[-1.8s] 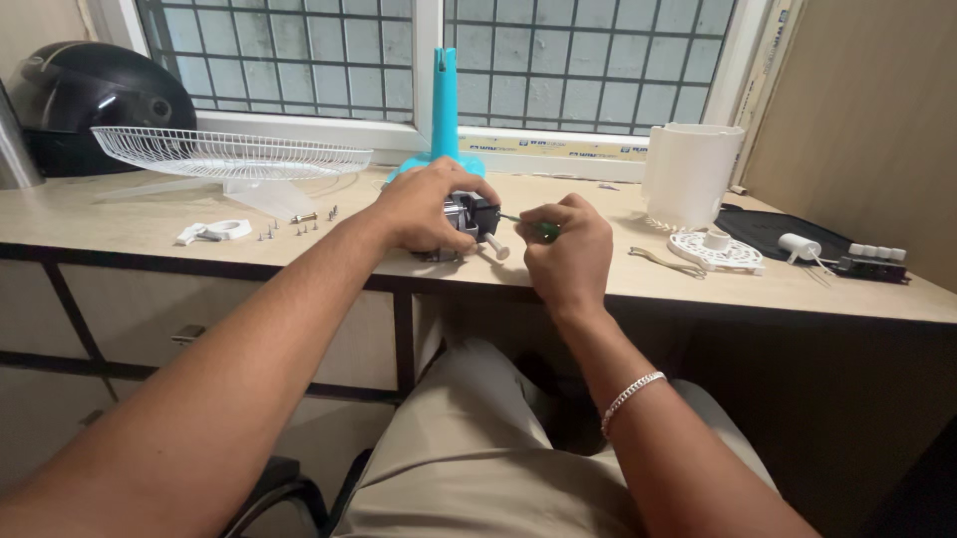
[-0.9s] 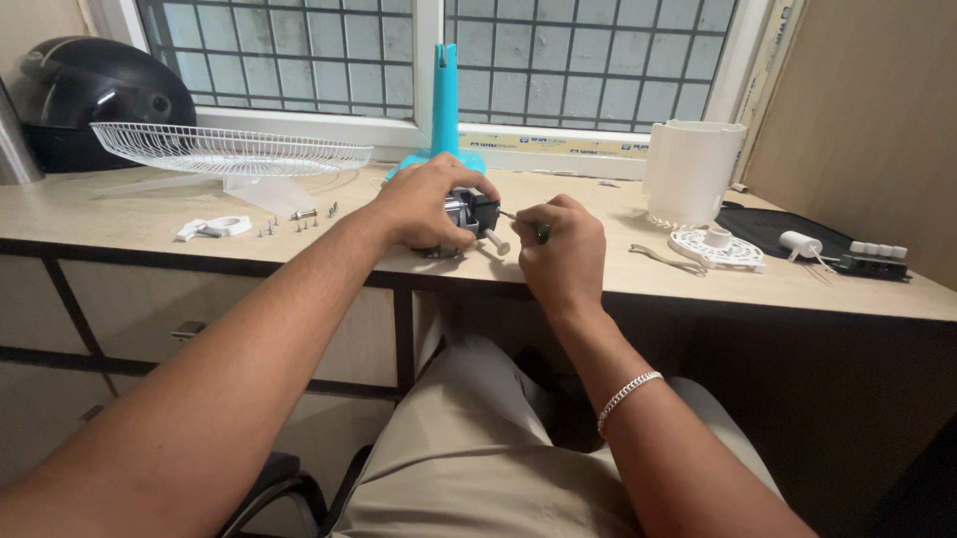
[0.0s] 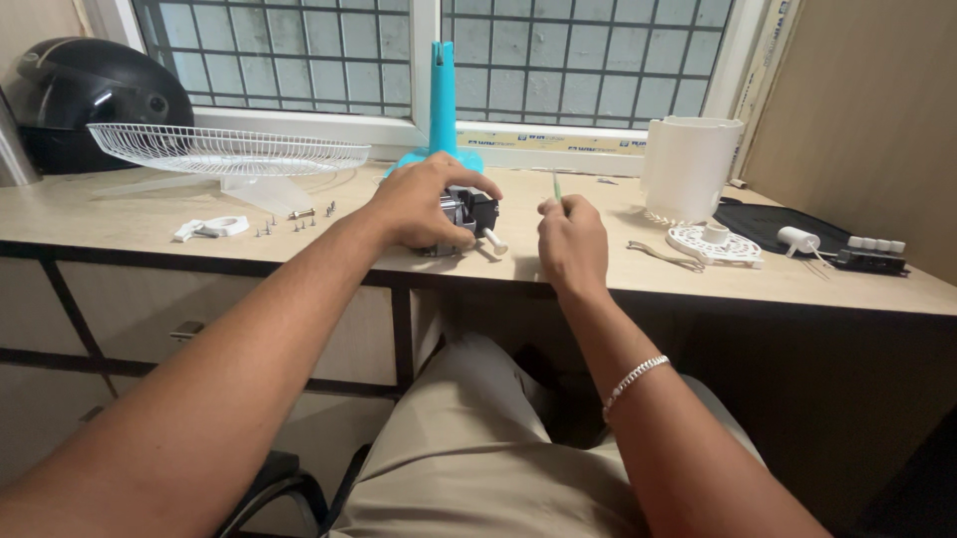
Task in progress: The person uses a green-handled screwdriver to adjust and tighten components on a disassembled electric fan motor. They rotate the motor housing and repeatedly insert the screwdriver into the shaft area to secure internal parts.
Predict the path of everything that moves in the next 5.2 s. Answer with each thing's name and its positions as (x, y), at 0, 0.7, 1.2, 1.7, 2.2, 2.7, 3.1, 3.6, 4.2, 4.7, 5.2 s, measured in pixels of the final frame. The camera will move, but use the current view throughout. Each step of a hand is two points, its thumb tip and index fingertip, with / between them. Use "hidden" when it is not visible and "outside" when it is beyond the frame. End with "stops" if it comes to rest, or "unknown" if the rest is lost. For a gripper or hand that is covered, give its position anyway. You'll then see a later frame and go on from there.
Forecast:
green-handled screwdriver: (558, 193) (524, 198) (525, 197) (604, 200) (630, 221) (651, 210) (701, 195) (536, 216) (527, 219) (521, 197) (508, 195)
metal fan motor: (455, 217) (456, 217) (456, 216) (456, 218) (457, 218) (459, 216) (456, 216) (457, 217) (463, 202) (461, 154) (474, 159)
black gearbox cover with white rod: (487, 220) (487, 219) (486, 218) (487, 221) (488, 221) (490, 219) (487, 221) (487, 220) (490, 206) (474, 105) (445, 97)
left hand: (462, 245)/(492, 198) (471, 246)/(489, 199) (470, 247)/(493, 198) (467, 248)/(489, 199) (465, 245)/(488, 200) (467, 245)/(492, 200) (468, 247)/(488, 198) (463, 254)/(479, 200) (473, 232)/(478, 186) (475, 141)/(428, 113) (456, 113)/(449, 126)
right hand: (552, 199)/(543, 211) (503, 209)/(512, 207) (500, 213)/(510, 210) (584, 209)/(585, 212) (620, 238)/(633, 225) (634, 218)/(651, 218) (678, 186)/(669, 209) (506, 225)/(524, 235) (500, 237)/(514, 229) (496, 182)/(500, 199) (453, 202)/(477, 186)

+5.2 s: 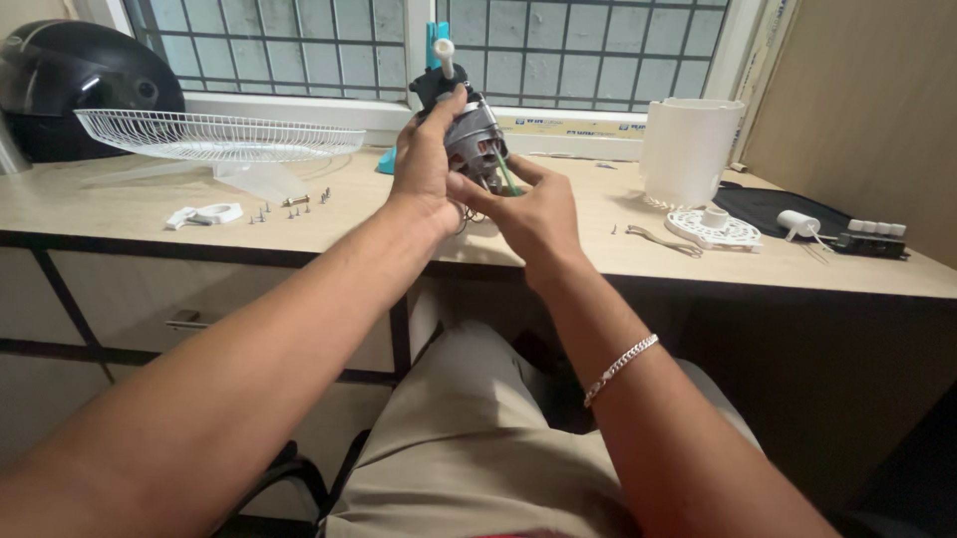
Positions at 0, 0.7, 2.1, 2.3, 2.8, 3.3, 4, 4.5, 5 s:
green-handled screwdriver: (507, 179) (543, 185) (583, 179) (562, 184) (546, 181) (536, 185) (504, 176) (526, 163) (535, 151)
metal fan motor: (473, 142) (490, 169) (502, 197) (499, 199) (489, 196) stops
black gearbox cover with white rod: (443, 78) (448, 141) (462, 189) (461, 191) (466, 190) (466, 192) stops
left hand: (453, 94)/(447, 109) (495, 174)/(479, 173) (482, 213)/(473, 173) (477, 206)/(472, 167) (451, 167)/(466, 170) (450, 169)/(465, 170) (465, 192)/(470, 172) stops
right hand: (451, 186)/(475, 171) (516, 204)/(529, 159) (583, 197)/(569, 189) (550, 200)/(554, 180) (508, 168)/(514, 179) (499, 170)/(508, 179) (508, 152)/(527, 173) (502, 168)/(520, 153) (504, 147)/(528, 145)

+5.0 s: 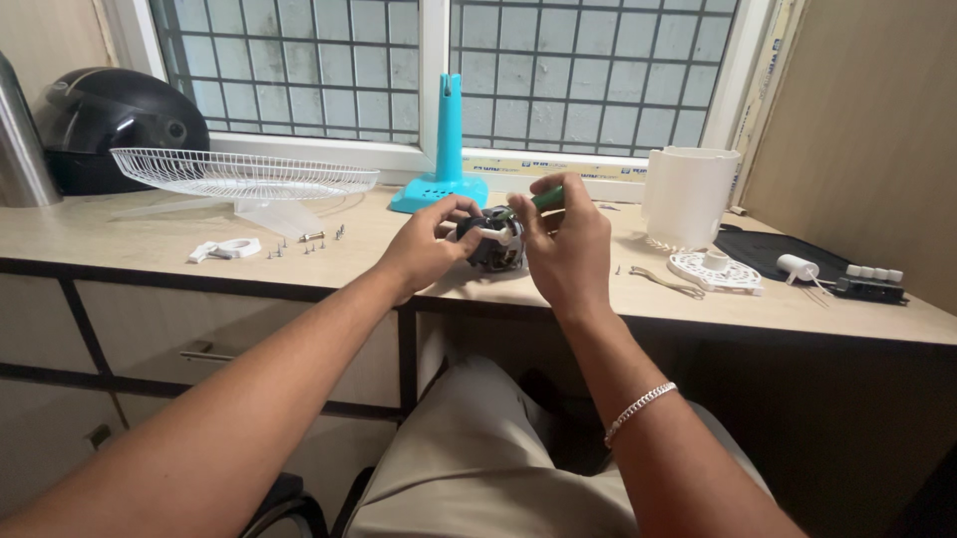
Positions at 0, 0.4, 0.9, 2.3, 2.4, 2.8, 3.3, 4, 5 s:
green-handled screwdriver: (541, 200) (577, 177) (507, 153) (597, 148) (633, 166) (586, 374) (553, 379) (550, 189) (551, 203)
black gearbox cover with white rod: (481, 236) (490, 238) (488, 241) (486, 236) (485, 235) (482, 236) (484, 236) (487, 238) (500, 241)
left hand: (482, 233)/(480, 218) (499, 261)/(479, 218) (497, 258)/(487, 223) (490, 248)/(486, 219) (490, 248)/(486, 219) (484, 247)/(481, 219) (485, 244)/(486, 216) (473, 235)/(483, 217) (468, 233)/(482, 218)
right hand: (513, 196)/(535, 195) (561, 167)/(585, 162) (491, 156)/(503, 151) (592, 156)/(578, 147) (633, 168)/(611, 162) (576, 387)/(576, 419) (546, 393)/(554, 417) (516, 192)/(526, 220) (513, 240)/(531, 241)

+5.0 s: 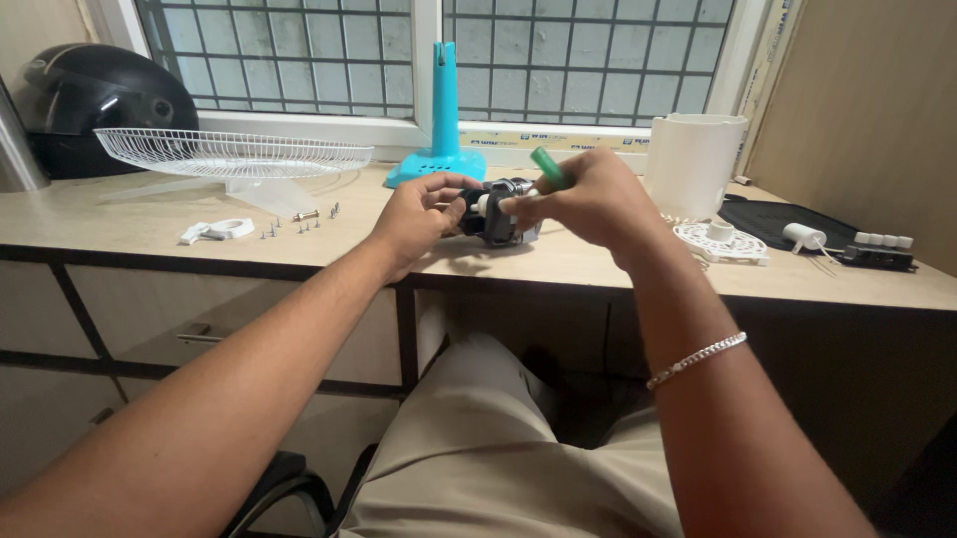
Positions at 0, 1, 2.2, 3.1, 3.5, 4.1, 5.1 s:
green-handled screwdriver: (550, 169) (580, 195) (562, 187) (583, 181) (616, 183) (558, 187) (535, 198)
metal fan motor: (507, 212) (499, 206) (498, 194) stops
black gearbox cover with white rod: (498, 211) (519, 201) (503, 194) (526, 182) (588, 152) (499, 194) (482, 193)
small white plastic gear: (481, 205) hidden (490, 188) (447, 178) (440, 179) hidden hidden
left hand: (464, 205)/(479, 189) (471, 212)/(477, 186) (481, 206)/(483, 177) (443, 173)/(457, 176) (439, 174)/(450, 165) (450, 166)/(473, 204) (456, 189)/(473, 191)
right hand: (511, 209)/(530, 211) (547, 210)/(534, 211) (525, 189)/(523, 198) (557, 172)/(542, 185) (593, 172)/(575, 174) (528, 179)/(512, 201) (488, 222)/(483, 215)

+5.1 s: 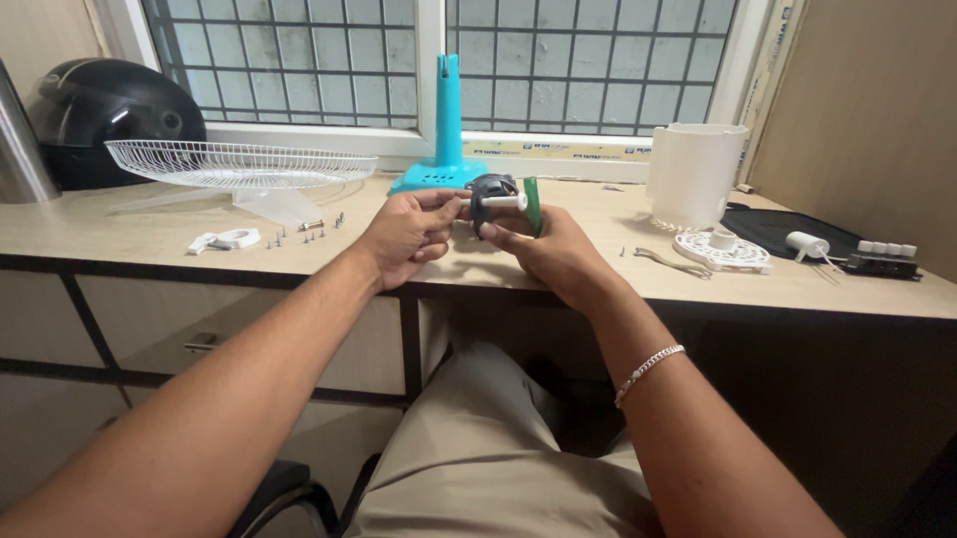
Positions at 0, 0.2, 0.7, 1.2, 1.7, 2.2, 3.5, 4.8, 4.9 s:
green-handled screwdriver: (534, 209) (535, 205) (544, 199) (554, 197) (544, 200) (542, 199) (542, 200) (564, 197) (564, 197)
black gearbox cover with white rod: (481, 205) (489, 204) (492, 196) (494, 209) (482, 217) (482, 217) (462, 213) (500, 206) (500, 206)
small white plastic gear: hidden hidden hidden hidden hidden hidden (461, 197) (437, 206) (441, 203)
left hand: (456, 201)/(473, 202) (459, 205)/(474, 208) (457, 199)/(474, 212) (466, 200)/(463, 226) (494, 215)/(490, 217) (488, 219)/(484, 211) (457, 192)/(471, 223) (452, 201)/(447, 187) (450, 199)/(446, 190)
right hand: (488, 233)/(483, 226) (503, 221)/(498, 224) (518, 205)/(502, 202) (520, 208)/(519, 199) (514, 211)/(510, 211) (514, 208)/(510, 204) (513, 207)/(503, 212) (536, 195)/(525, 200) (537, 196)/(525, 200)

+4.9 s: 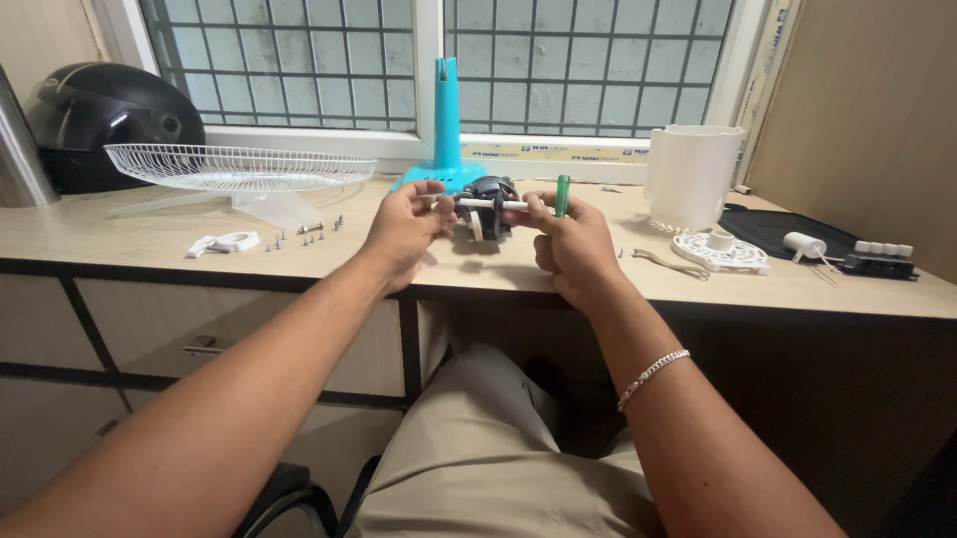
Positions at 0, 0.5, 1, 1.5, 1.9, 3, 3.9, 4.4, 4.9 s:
green-handled screwdriver: (562, 199) (559, 198) (553, 201) (548, 204) (541, 205) (562, 197) (556, 200) stops
small white plastic gear: (440, 205) (449, 197) (451, 202) (472, 213) (471, 207) (446, 190) (445, 197) (455, 200) (473, 207)
left hand: (449, 201)/(444, 192) (450, 195)/(439, 206) (461, 205)/(454, 200) (468, 219)/(473, 203) (465, 207)/(472, 207) (448, 191)/(447, 192) (447, 195)/(437, 197) (452, 196)/(452, 197) (464, 210)/(468, 199)
right hand: (535, 198)/(524, 202) (528, 199)/(518, 201) (525, 203)/(516, 203) (515, 214)/(506, 208) (512, 213)/(500, 212) (534, 197)/(522, 200) (521, 202)/(512, 207) (519, 203)/(509, 206) (517, 210)/(506, 205)

